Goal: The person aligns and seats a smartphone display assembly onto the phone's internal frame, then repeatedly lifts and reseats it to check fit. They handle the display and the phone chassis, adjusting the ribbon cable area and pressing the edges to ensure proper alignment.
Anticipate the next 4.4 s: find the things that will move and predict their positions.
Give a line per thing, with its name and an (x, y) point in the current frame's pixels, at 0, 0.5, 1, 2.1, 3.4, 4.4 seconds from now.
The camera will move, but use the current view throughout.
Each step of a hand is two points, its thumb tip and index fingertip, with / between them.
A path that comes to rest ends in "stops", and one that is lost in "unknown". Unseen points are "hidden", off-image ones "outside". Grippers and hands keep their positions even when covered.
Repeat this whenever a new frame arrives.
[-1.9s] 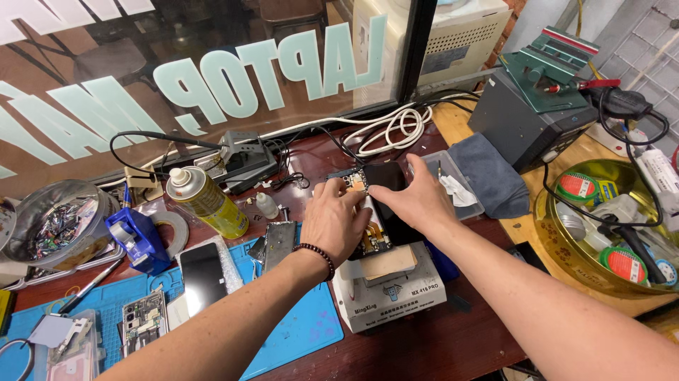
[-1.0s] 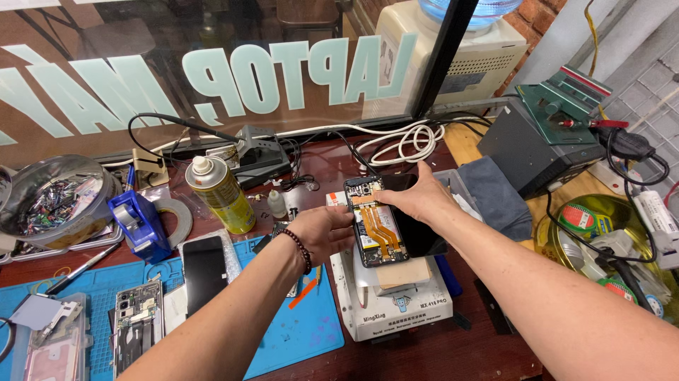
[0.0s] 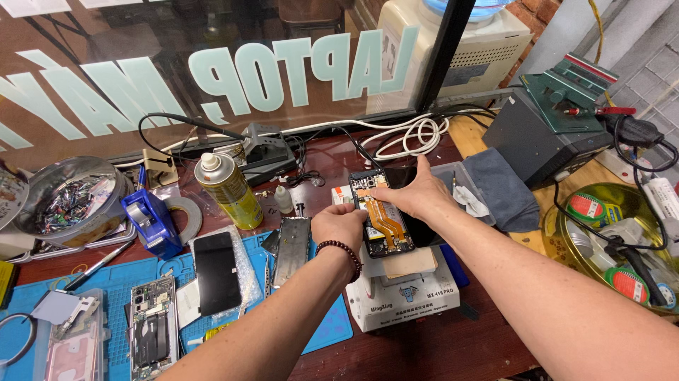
black smartphone display panel: (415, 210) (405, 211) (404, 211) (402, 211) stops
right hand: (372, 196)/(424, 156) (368, 196)/(421, 154) (365, 197)/(417, 156) (364, 196)/(416, 154) (363, 196)/(416, 155) (415, 182)/(407, 186)

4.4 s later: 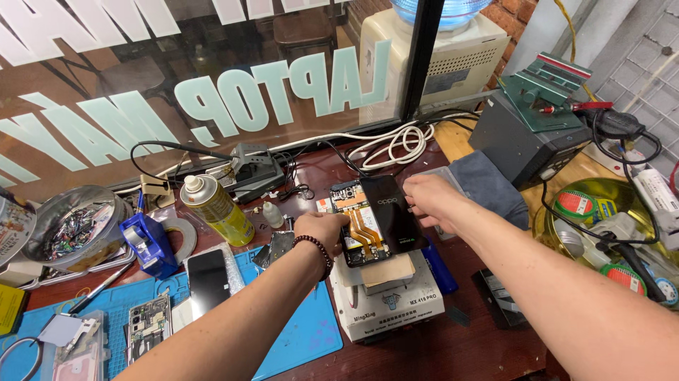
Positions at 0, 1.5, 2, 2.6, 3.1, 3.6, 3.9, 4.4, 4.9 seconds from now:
open phone chassis with orange ribbon cables: (359, 223) (353, 217) (350, 224) (356, 224) (341, 229) (343, 230) (346, 231) stops
black smartphone display panel: (392, 214) (395, 205) (392, 216) (395, 216) (378, 220) (380, 223) (383, 224) stops
left hand: (348, 216)/(338, 216) (352, 204)/(352, 202) (364, 206)/(348, 206) (362, 215)/(354, 212) (358, 219)/(318, 215) (360, 218)/(331, 217) (362, 218)/(339, 215) (364, 219)/(336, 218) (352, 232)/(346, 232)
right hand: (404, 189)/(398, 193) (411, 196)/(401, 187) (410, 213)/(404, 204) (403, 213)/(405, 202) (384, 213)/(383, 213) (392, 210)/(389, 215) (399, 212)/(400, 194) (380, 239)/(412, 192) (380, 242)/(414, 197)

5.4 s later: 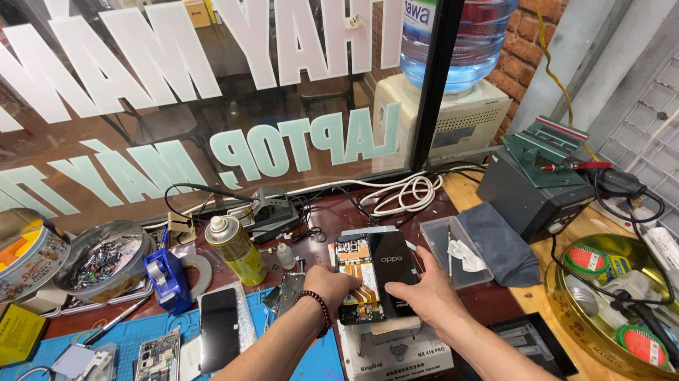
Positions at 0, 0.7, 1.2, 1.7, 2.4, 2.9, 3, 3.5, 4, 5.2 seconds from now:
right hand: (387, 286)/(419, 247) (390, 286)/(418, 244) (391, 285)/(420, 245) (389, 285)/(410, 254) (388, 283)/(395, 266) (389, 284)/(394, 266) (389, 283)/(396, 265) (390, 286)/(396, 269) (391, 285)/(397, 267) (392, 287)/(401, 267)

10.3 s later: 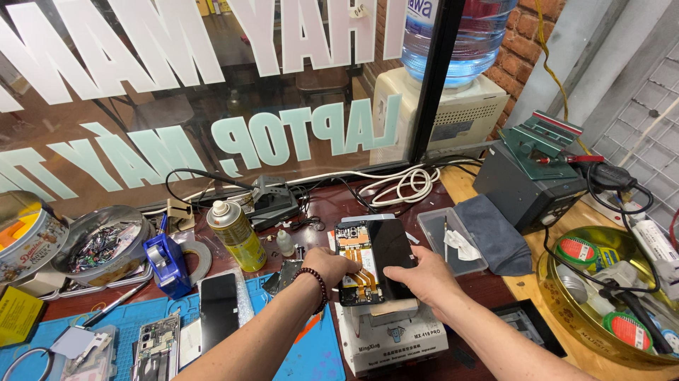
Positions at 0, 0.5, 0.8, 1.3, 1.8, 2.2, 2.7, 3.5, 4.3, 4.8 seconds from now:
right hand: (387, 273)/(392, 259) (386, 271)/(391, 256) (393, 257)/(393, 254) (412, 246)/(400, 246) (406, 255)/(401, 252) (412, 258)/(402, 258) (405, 255)/(396, 261) (409, 244)/(394, 266) stops

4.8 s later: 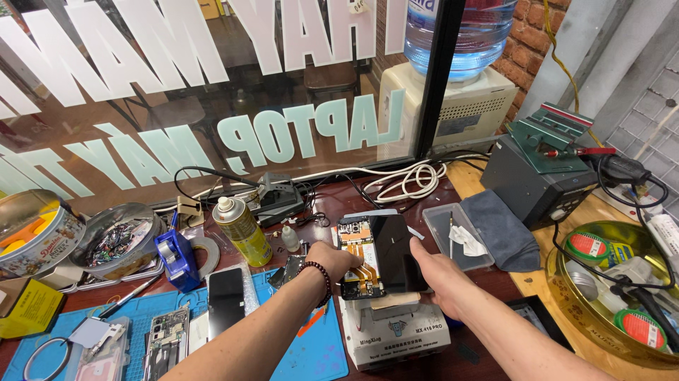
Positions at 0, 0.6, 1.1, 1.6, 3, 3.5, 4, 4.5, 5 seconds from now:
left hand: (362, 259)/(354, 262) (362, 260)/(353, 261) (363, 259)/(354, 262) (364, 259)/(354, 262) (363, 258)/(355, 260) (363, 258)/(356, 260) (363, 259)/(355, 261) (361, 257)/(358, 261) (346, 263)/(350, 263)
right hand: (413, 241)/(402, 264) (413, 240)/(404, 265) (413, 241)/(404, 264) (414, 241)/(404, 265) (414, 240)/(406, 261) (409, 250)/(399, 261) (398, 264)/(396, 266) (401, 261)/(400, 263) (415, 260)/(413, 258)

